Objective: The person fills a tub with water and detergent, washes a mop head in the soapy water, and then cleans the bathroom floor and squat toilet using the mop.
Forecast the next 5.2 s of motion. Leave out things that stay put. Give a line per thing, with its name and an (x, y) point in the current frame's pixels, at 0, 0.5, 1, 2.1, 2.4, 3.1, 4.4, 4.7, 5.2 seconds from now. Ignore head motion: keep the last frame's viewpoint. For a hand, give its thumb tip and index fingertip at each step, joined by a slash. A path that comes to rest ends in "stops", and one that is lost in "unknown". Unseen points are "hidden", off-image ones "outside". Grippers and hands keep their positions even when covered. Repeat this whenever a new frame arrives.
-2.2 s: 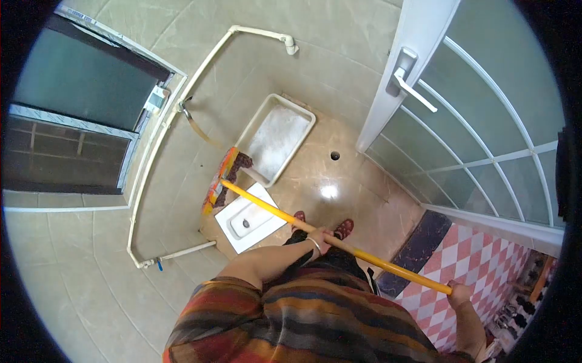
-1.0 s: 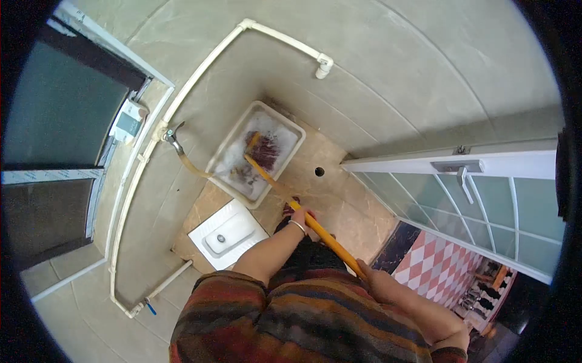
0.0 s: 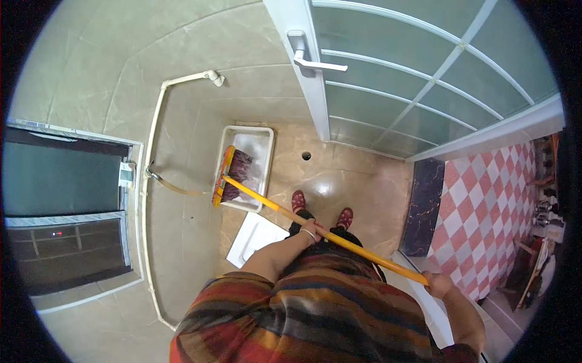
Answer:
yellow-handled mop with maroon head: (289, 214) (261, 191) (219, 171) (267, 213) (277, 225) (271, 206) (252, 193) (276, 223) (286, 255)
left hand: (314, 218)/(316, 222) (290, 199)/(292, 199) (253, 176)/(256, 177) (290, 216)/(290, 219) (298, 224)/(299, 228) (298, 210)/(301, 212) (274, 194)/(277, 200) (298, 221)/(298, 225) (303, 252)/(303, 256)
right hand: (427, 287)/(426, 277) (377, 258)/(370, 239) (263, 197)/(255, 180) (400, 305)/(402, 300) (414, 299)/(416, 294) (412, 289)/(412, 286) (343, 296)/(338, 267) (398, 311)/(397, 299) (395, 329)/(397, 322)

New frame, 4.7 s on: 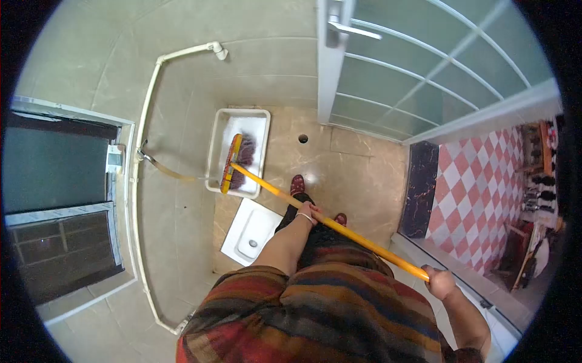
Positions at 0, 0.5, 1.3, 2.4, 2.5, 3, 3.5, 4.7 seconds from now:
yellow-handled mop with maroon head: (293, 201) (305, 235) (305, 243) (240, 248) (220, 257) (131, 298) (126, 281) (124, 320)
left hand: (311, 200)/(311, 205) (319, 232)/(320, 236) (320, 239)/(321, 243) (267, 243)/(269, 241) (259, 259)/(255, 249) (142, 315)/(138, 318) (132, 319)/(136, 319) (260, 334)/(261, 330)
right hand: (428, 280)/(426, 269) (418, 305)/(418, 297) (424, 301)/(423, 294) (329, 291)/(321, 276) (277, 290)/(266, 274) (174, 220)/(171, 211) (155, 147)/(151, 138) (95, 309)/(101, 306)

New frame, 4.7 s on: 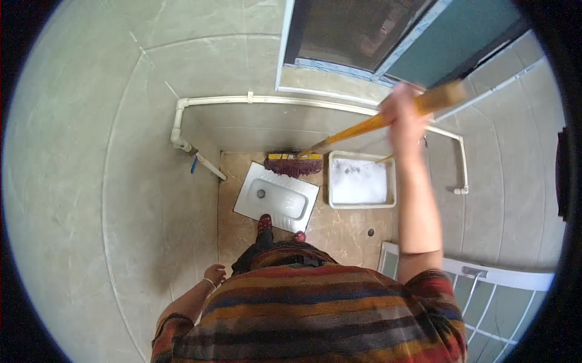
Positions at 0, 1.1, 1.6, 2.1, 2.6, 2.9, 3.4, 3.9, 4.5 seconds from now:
yellow-handled mop with maroon head: (341, 136) (346, 162) (387, 200) (350, 213) (332, 196) (329, 200) (317, 212) (314, 263) (301, 310)
blue valve lever: (194, 165) (194, 165) (194, 165) (194, 165) (195, 161) (192, 153) stops
left hand: (222, 268)/(225, 265) (227, 258)/(226, 254) (248, 245)/(249, 241) (199, 178)/(197, 177) (196, 167)/(195, 176) (193, 159)/(191, 165) (239, 177)/(238, 179) (301, 279)/(312, 272) (294, 312)/(295, 309)
right hand: (395, 88)/(394, 106) (365, 137)/(369, 148) (420, 182)/(419, 191) (380, 247)/(380, 253) (367, 247)/(364, 254) (362, 247)/(360, 254) (324, 255)/(325, 261) (308, 340)/(309, 342) outside

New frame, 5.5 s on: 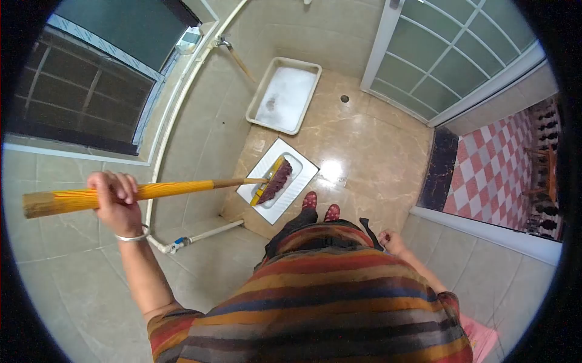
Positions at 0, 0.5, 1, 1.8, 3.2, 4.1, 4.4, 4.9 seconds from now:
yellow-handled mop with maroon head: (207, 185) (261, 189) (211, 181) (214, 170) (226, 178) (229, 170) stops
left hand: (97, 177)/(108, 185) (264, 196)/(260, 200) (85, 162)/(97, 168) (134, 141)/(143, 154) (194, 158)/(197, 165) (103, 127)/(110, 142) (171, 142)/(174, 154) (164, 140)/(168, 149)
right hand: (381, 238)/(380, 237) (395, 241)/(396, 243) (383, 235)/(383, 238) (390, 243)/(391, 245) (382, 250)/(382, 251) (381, 252)/(381, 251) (385, 255)/(386, 257) (379, 243)/(379, 244)

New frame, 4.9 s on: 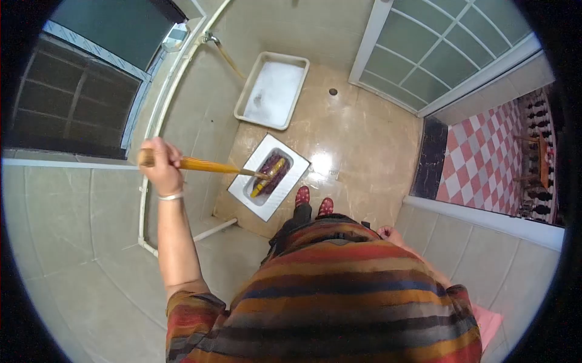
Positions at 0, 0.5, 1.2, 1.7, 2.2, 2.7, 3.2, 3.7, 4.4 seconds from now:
yellow-handled mop with maroon head: (233, 170) (223, 180) (265, 200) (233, 187) (221, 183) (172, 181) (235, 143) (352, 68) (336, 8)
blue valve lever: (174, 246) (174, 246) (174, 246) (173, 242) (186, 246) (188, 246) (188, 246) (188, 246) hidden
left hand: (157, 141)/(161, 150) (151, 165)/(157, 172) (256, 211)/(244, 191) (176, 244)/(174, 245) (195, 249)/(197, 251) (246, 211)/(232, 203) (296, 159)/(299, 151) (367, 71)/(364, 70) outside/(338, 2)
right hand: (378, 234)/(378, 235) (385, 241)/(385, 241) (279, 213)/(278, 207) (255, 199)/(257, 196) (242, 192)/(242, 190) (182, 178)/(195, 181) (136, 72)/(235, 98) (491, 29)/(475, 21) (435, 139)/(432, 139)

